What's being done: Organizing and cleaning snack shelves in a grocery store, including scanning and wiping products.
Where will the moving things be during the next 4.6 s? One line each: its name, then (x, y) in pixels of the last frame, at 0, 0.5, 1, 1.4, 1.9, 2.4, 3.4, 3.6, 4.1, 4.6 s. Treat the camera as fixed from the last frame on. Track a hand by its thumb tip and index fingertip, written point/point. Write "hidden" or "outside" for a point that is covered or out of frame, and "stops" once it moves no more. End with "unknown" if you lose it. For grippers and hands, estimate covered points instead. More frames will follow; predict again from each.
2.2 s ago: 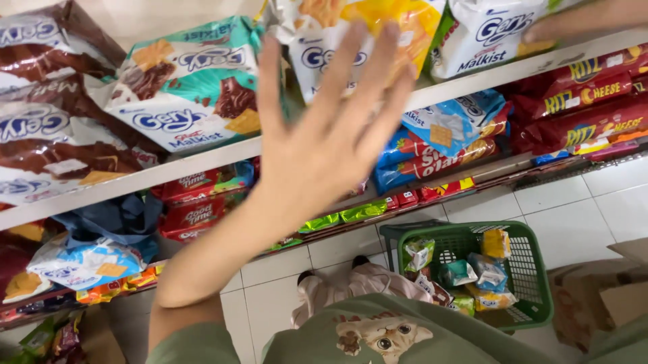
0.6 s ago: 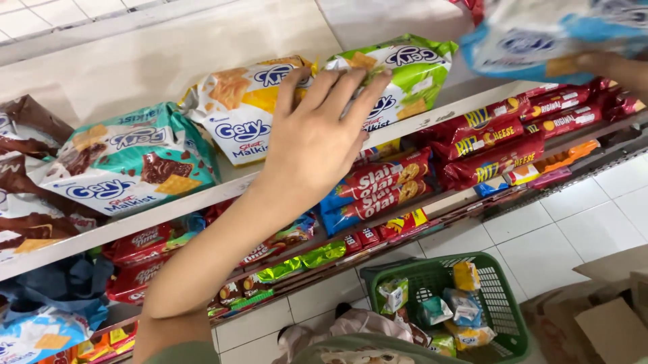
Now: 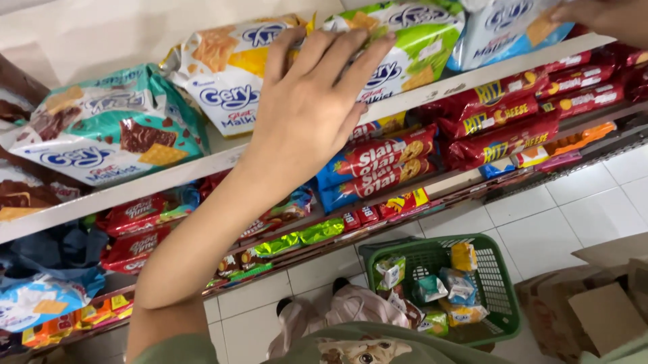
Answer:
brown Gery Malkist chocolate cracker pack: (407, 308) (407, 308) (407, 308) (407, 308) (395, 290) (436, 294) (353, 291) (338, 293) (308, 300) (327, 308)
blue cleaning cloth: (53, 253) (53, 253) (53, 253) (53, 253) (53, 253) (53, 253) (53, 253) (53, 253) (48, 216) outside

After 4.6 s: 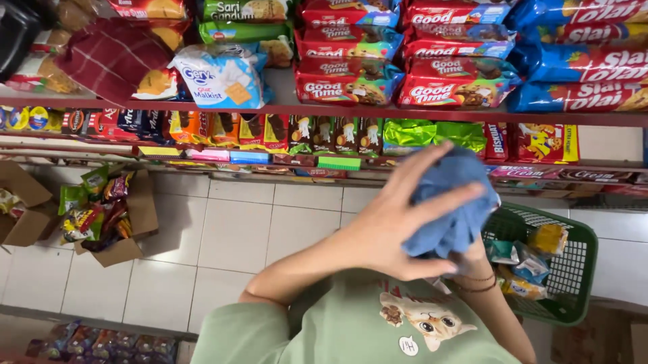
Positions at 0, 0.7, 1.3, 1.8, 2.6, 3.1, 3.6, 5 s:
brown Gery Malkist chocolate cracker pack: (484, 207) (451, 197) (399, 196) (409, 208) (430, 194) (433, 222) (469, 189) (484, 176)
blue cleaning cloth: (453, 202) (388, 211) (320, 203) (295, 207) (366, 204) (378, 198) (401, 202) (398, 219)
left hand: (447, 256)/(465, 184) (365, 238)/(397, 215) (308, 223)/(326, 194) (301, 223)/(313, 204) (358, 227)/(368, 197) (378, 218)/(383, 157) (393, 230)/(411, 200) (382, 245)/(408, 233)
right hand: (470, 211)/(453, 190) (446, 206)/(420, 175) (375, 226)/(409, 166) (391, 228)/(406, 177) (433, 219)/(427, 195) (469, 201)/(443, 162) (474, 211)/(483, 148) (532, 182)/(501, 151)

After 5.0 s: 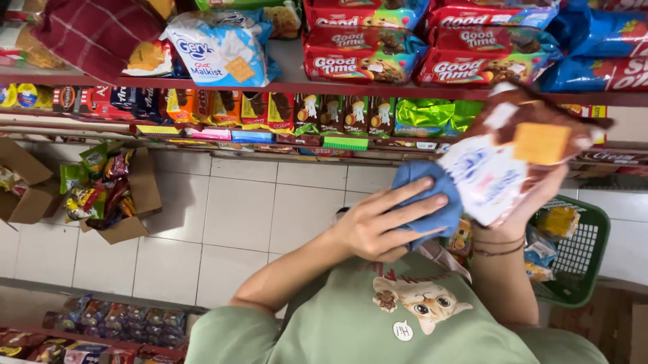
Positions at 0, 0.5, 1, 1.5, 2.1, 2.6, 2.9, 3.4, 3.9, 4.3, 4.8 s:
brown Gery Malkist chocolate cracker pack: (516, 154) (505, 158) (445, 159) (396, 163) (412, 145) (389, 184) (401, 186) (378, 189) (386, 194) (438, 174) (377, 186)
blue cleaning cloth: (427, 200) outside (353, 40) stops
maroon plaid cloth: (99, 30) (99, 30) (94, 15) (87, 54) (348, 214) (304, 188) (298, 210) (303, 209) (327, 182) (340, 201) (314, 192)
left hand: (406, 227)/(437, 215) (444, 7)/outside (147, 36)/outside (173, 100)/(152, 67) (341, 261)/(345, 228) (320, 236)/(306, 174) (322, 257)/(312, 203) (337, 236)/(315, 183) (341, 212)/(339, 190) (350, 251)/(330, 207) (334, 242)/(340, 213)
right hand: (569, 160)/(534, 126) (572, 154)/(532, 122) (493, 151)/(461, 118) (435, 154)/(402, 120) (427, 178)/(380, 131) (387, 203)/(352, 141) (403, 174)/(396, 129) (358, 211)/(367, 175) (382, 202)/(405, 150) (397, 199)/(419, 156) (377, 204)/(387, 151)

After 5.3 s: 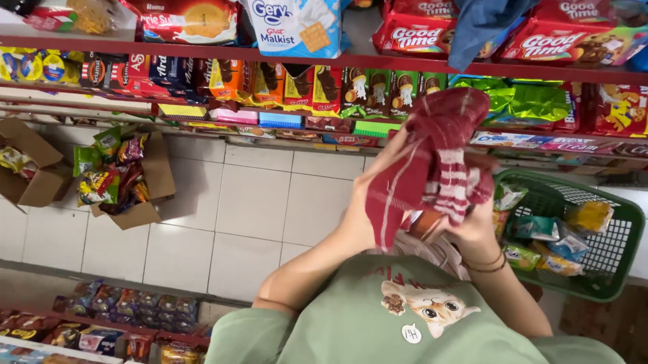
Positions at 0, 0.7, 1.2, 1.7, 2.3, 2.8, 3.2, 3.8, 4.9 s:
brown Gery Malkist chocolate cracker pack: (437, 214) (577, 103) (513, 93) (426, 92) (406, 102) (421, 120) (437, 127) (490, 122) (599, 53)
maroon plaid cloth: (430, 162) outside outside stops
black handheld barcode scanner: (15, 5) hidden hidden outside (186, 79) (292, 154) (259, 87) outside outside
left hand: (421, 196)/(414, 142) (362, 35)/outside unknown
right hand: (440, 219)/(463, 162) outside/(612, 67) (571, 94)/(533, 63) (465, 98)/(449, 67) (440, 109)/(434, 73) (452, 130)/(438, 90) (471, 138)/(460, 98) (563, 106)/(506, 64) (583, 129)/(620, 18)

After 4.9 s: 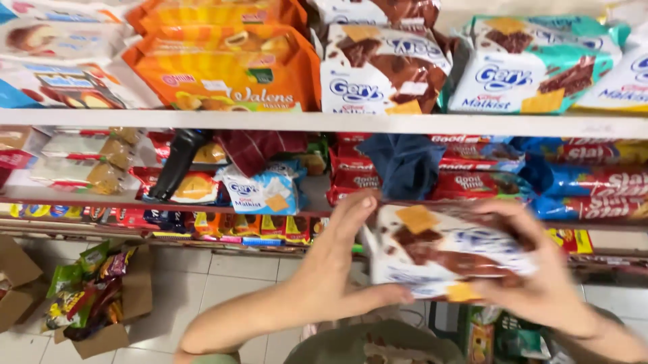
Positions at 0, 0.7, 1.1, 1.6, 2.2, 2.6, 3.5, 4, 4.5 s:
brown Gery Malkist chocolate cracker pack: (451, 253) outside outside hidden hidden hidden outside hidden hidden
light blue Gery Malkist cracker pack: (261, 190) (261, 190) (261, 190) (261, 190) (258, 200) (262, 207) (394, 277) outside outside
left hand: (405, 301)/(367, 206) (370, 91)/(391, 33) (358, 74)/(391, 27) (253, 195)/(229, 167) (242, 208)/(217, 182) (245, 218)/(223, 186) (342, 293)/(341, 188) outside outside
right hand: (473, 287)/(479, 210) outside outside unknown

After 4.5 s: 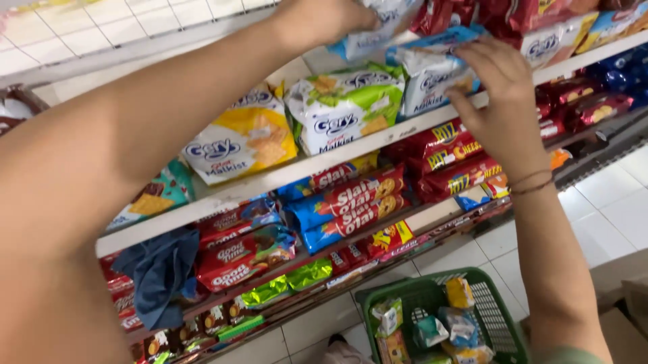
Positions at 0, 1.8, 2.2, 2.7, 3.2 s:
right hand: (450, 91)/(461, 57) (415, 310)/(421, 300) (417, 361)/(424, 352) (443, 341)/(450, 334) (426, 338)/(429, 334)

